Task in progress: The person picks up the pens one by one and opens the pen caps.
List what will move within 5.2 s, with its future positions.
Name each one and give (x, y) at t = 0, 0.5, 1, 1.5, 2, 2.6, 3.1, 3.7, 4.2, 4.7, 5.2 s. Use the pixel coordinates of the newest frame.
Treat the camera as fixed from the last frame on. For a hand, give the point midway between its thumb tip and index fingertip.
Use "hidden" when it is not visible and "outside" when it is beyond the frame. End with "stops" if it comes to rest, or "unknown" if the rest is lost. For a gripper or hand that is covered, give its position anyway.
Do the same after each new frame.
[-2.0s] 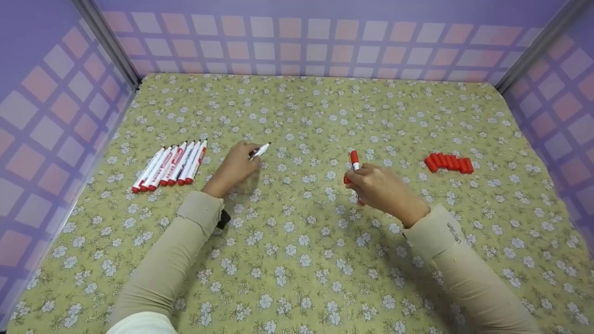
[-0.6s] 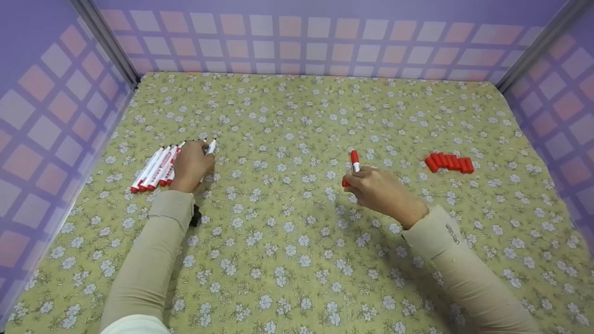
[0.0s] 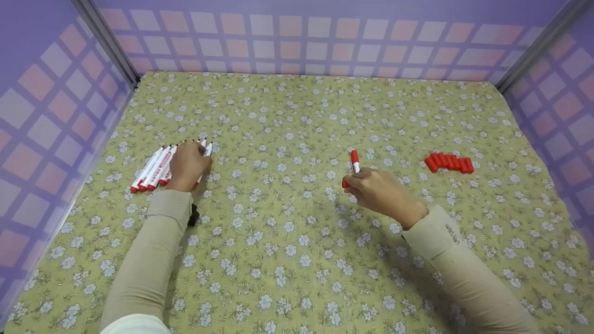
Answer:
white marker with red end: (207, 153) (207, 155) (207, 155) (205, 161) (202, 167) stops
red marker cap: (344, 184) (345, 183) (346, 184) (352, 177) (368, 167) (393, 159) (413, 154) (425, 159) (426, 164) stops
left hand: (206, 152) (205, 157) (206, 156) (216, 145) (247, 148) (291, 163) (318, 177) (333, 186) (333, 188) (334, 189) (335, 182)
right hand: (343, 186) (344, 186) (344, 186) (348, 177) (363, 167) (386, 159) (406, 154) (421, 158) (421, 165) stops

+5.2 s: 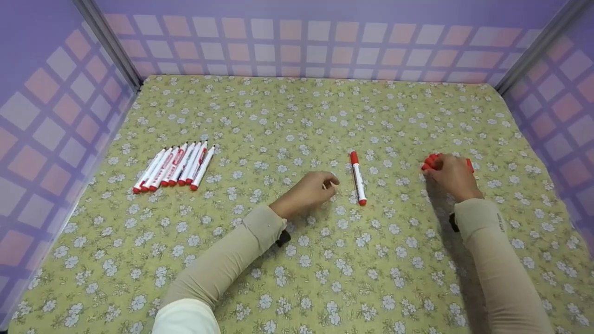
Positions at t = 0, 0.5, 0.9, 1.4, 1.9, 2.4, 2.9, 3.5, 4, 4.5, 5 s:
white marker with red end: (358, 181) (358, 181) (358, 181) (358, 181) (358, 181) (361, 185) (360, 185) (350, 185) (344, 180) (342, 157) (336, 157)
left hand: (335, 183) (340, 173) (343, 167) (349, 163) (355, 169) (356, 169) (356, 170) (353, 170) (350, 160) (342, 154) (339, 156)
right hand: (423, 167) (421, 164) (416, 166) (413, 168) (415, 170) (412, 170) (408, 168) (402, 170) (395, 162) (380, 161) (363, 157)

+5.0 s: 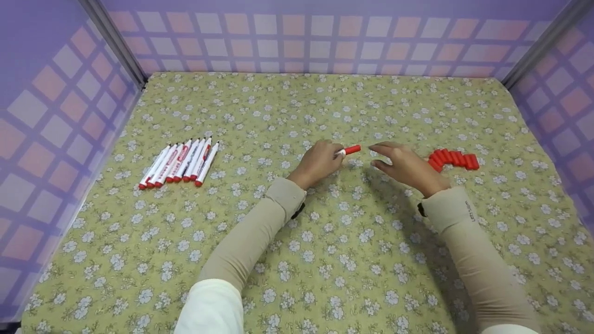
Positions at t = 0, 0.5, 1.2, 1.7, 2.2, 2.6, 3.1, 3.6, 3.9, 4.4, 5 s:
white marker with red end: (340, 153) (339, 159) (335, 165) (335, 169) (335, 171) (334, 172) (334, 171) (323, 165) (306, 159) (276, 151) (248, 148)
red marker cap: (353, 149) (351, 158) (342, 164) (340, 170) (341, 172) (342, 172) (343, 171) (351, 166) (352, 166) stops
left hand: (342, 152) (340, 157) (334, 163) (333, 168) (334, 170) (334, 171) (334, 170) (321, 165) (305, 159) (277, 149) (251, 145)
right hand: (366, 153) (349, 156) (335, 167) (338, 172) (341, 173) (341, 172) (339, 171) (347, 168) (348, 168) (350, 171) (353, 172)

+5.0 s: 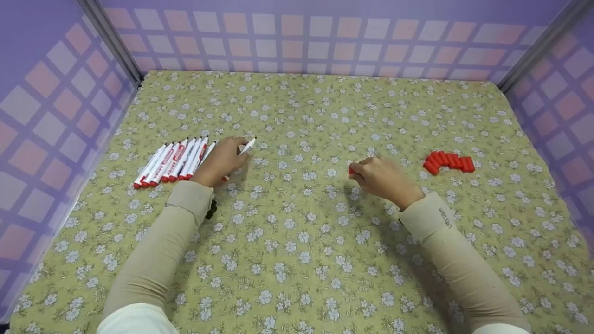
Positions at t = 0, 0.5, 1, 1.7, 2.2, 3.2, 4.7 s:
white marker with red end: (245, 148) (225, 151) (216, 151) (215, 153) (214, 153) hidden (209, 166)
red marker cap: (352, 171) (352, 172) (351, 173) (353, 174) (353, 174) (375, 167) (422, 164)
left hand: (248, 145) (226, 145) (212, 153) (209, 156) (209, 156) (245, 145) (313, 182)
right hand: (350, 173) (349, 175) (350, 176) (350, 177) (350, 176) (369, 167) (415, 166)

